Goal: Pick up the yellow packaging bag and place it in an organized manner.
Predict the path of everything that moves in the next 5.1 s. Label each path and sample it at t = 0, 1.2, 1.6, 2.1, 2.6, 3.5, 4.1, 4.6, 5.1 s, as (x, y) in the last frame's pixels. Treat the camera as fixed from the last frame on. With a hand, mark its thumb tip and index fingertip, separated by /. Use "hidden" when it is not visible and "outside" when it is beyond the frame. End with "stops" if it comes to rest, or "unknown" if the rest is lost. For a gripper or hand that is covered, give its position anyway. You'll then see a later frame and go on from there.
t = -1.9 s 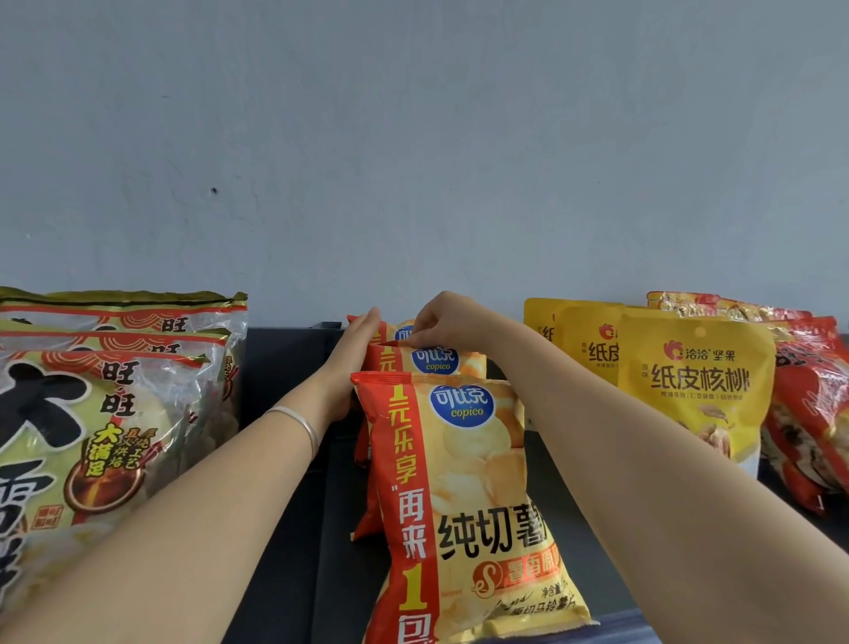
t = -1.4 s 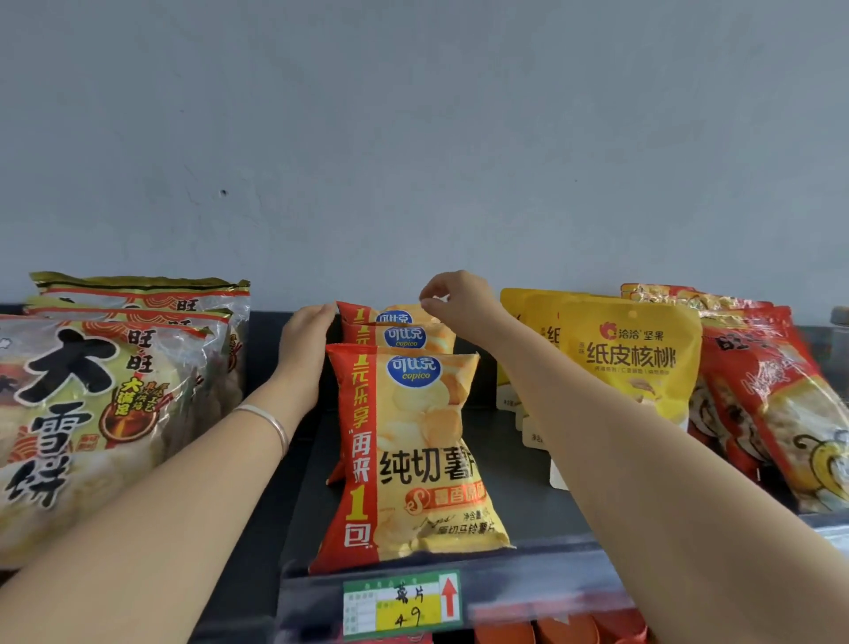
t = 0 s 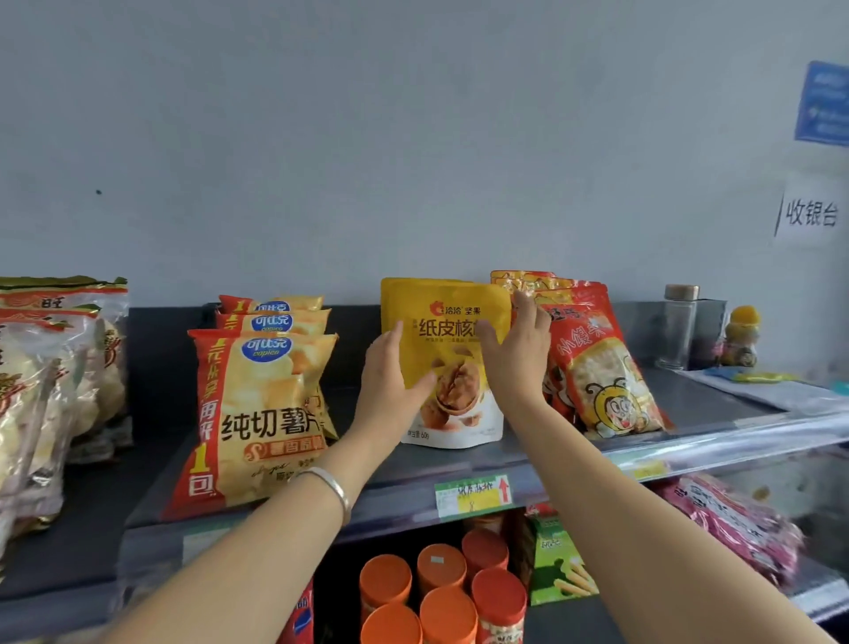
left hand: (434, 368)/(398, 316) (395, 334)/(406, 336) (415, 331)/(414, 320) (374, 320)/(403, 321) (385, 271)/(379, 265) (392, 271)/(390, 281) (406, 270)/(408, 269) (407, 266)/(409, 276) (396, 277)/(405, 278)
right hand: (483, 318)/(518, 290) (509, 313)/(503, 316) (481, 344)/(469, 340) (489, 314)/(479, 335) (464, 276)/(463, 266) (435, 280)/(435, 284) (440, 273)/(436, 267) (425, 279)/(420, 278) (422, 285)/(415, 286)

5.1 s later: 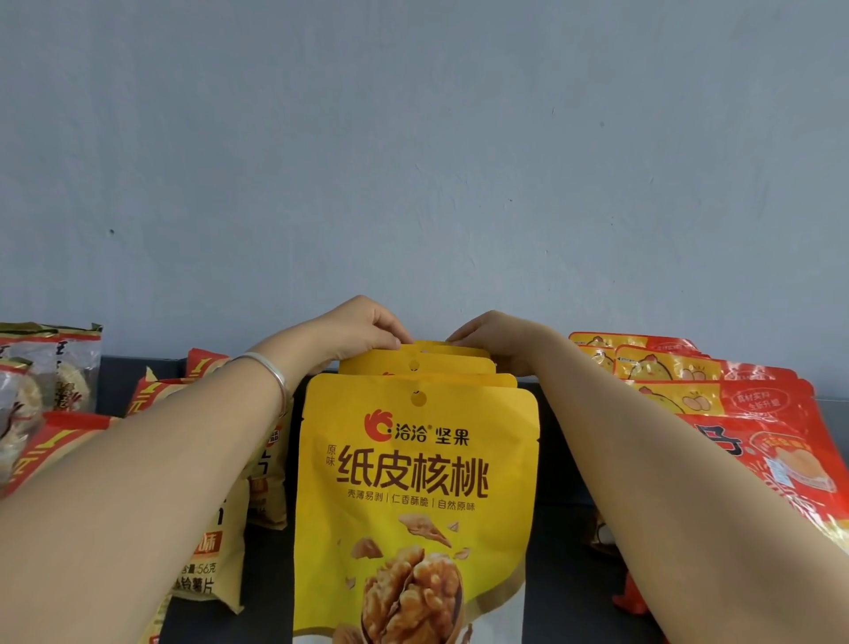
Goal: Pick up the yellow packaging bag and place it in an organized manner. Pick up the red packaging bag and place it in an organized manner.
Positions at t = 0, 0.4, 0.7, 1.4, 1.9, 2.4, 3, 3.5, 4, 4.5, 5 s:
red mini bun snack bag with bee: (776, 465) (776, 465) (776, 465) (776, 465) (765, 565) (769, 559) (761, 559) (804, 549) (804, 549) hidden hidden
left hand: (398, 338)/(415, 340) (393, 318)/(409, 320) (382, 276)/(404, 273) (722, 333)/(753, 299) outside/(721, 565) outside/(716, 544) (768, 544)/(676, 470) (679, 484)/(640, 476) outside outside outside
right hand: (448, 350)/(440, 351) (466, 315)/(453, 315) (496, 304)/(482, 301) (730, 380)/(695, 361) (835, 533)/outside (817, 511)/(810, 523) (841, 509)/outside (701, 472)/(679, 438) outside outside outside

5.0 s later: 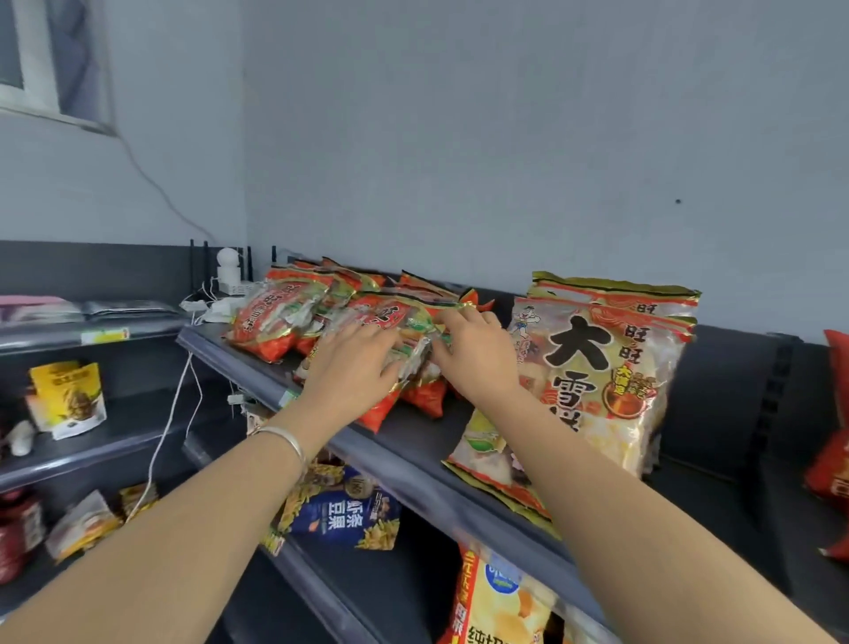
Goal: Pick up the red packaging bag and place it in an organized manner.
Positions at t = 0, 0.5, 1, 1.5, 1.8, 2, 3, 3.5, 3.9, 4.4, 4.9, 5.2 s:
red snow rice cracker bag: (375, 348) (375, 348) (375, 348) (381, 365) (379, 361) (377, 361) (383, 367) (378, 367) (382, 369) (388, 369) (400, 351) (400, 351)
red snow rice cracker bag: hidden (427, 380) (427, 380) (427, 380) (393, 283) (386, 281) (443, 299) stops
red snow rice cracker bag: (431, 288) (431, 288) (431, 288) (431, 288) (431, 288) (431, 288) (450, 287) (428, 281) (451, 287) stops
left hand: (401, 352)/(401, 335) (349, 320)/(355, 299) (368, 307)/(366, 285) (377, 295)/(372, 281) (373, 291)/(371, 293) (369, 288)/(370, 291) (388, 292)/(389, 296) (383, 293)/(383, 290) (372, 309)/(375, 313) (366, 296)/(371, 303) (321, 291)/(327, 281) (283, 278)/(286, 267)
right hand: (440, 334)/(440, 313) (382, 305)/(390, 292) (414, 280)/(422, 272) (420, 295)/(431, 297) (420, 288)/(423, 289) (413, 287)/(415, 289) (466, 279)/(465, 280) (431, 266)/(436, 268) (411, 294)/(412, 302) (407, 296)/(417, 288) (352, 283)/(360, 273) (319, 270)/(326, 261)

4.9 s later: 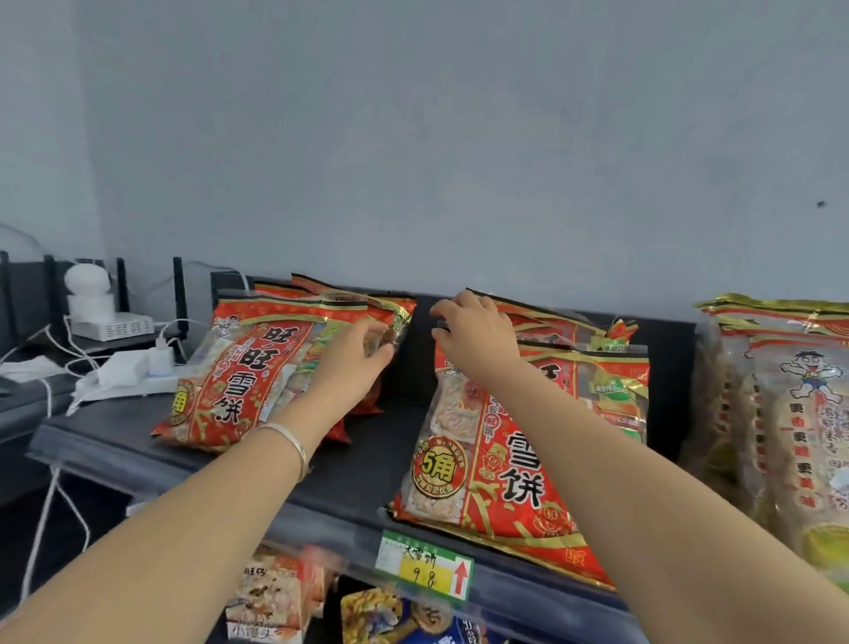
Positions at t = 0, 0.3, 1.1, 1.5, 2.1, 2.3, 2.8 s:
red snow rice cracker bag: (263, 372) (263, 372) (275, 401) (282, 405) (303, 414) stops
left hand: (391, 343)/(386, 323) (294, 322)/(291, 303) (269, 333)/(263, 315) (268, 310)/(244, 288) (282, 318)/(263, 295) (284, 299)/(266, 273) (300, 301)/(284, 272)
right hand: (438, 325)/(435, 306) (360, 305)/(360, 288) (315, 319)/(327, 316) (330, 293)/(337, 294) (334, 298)/(341, 302) (344, 277)/(345, 282) (360, 289)/(356, 290)

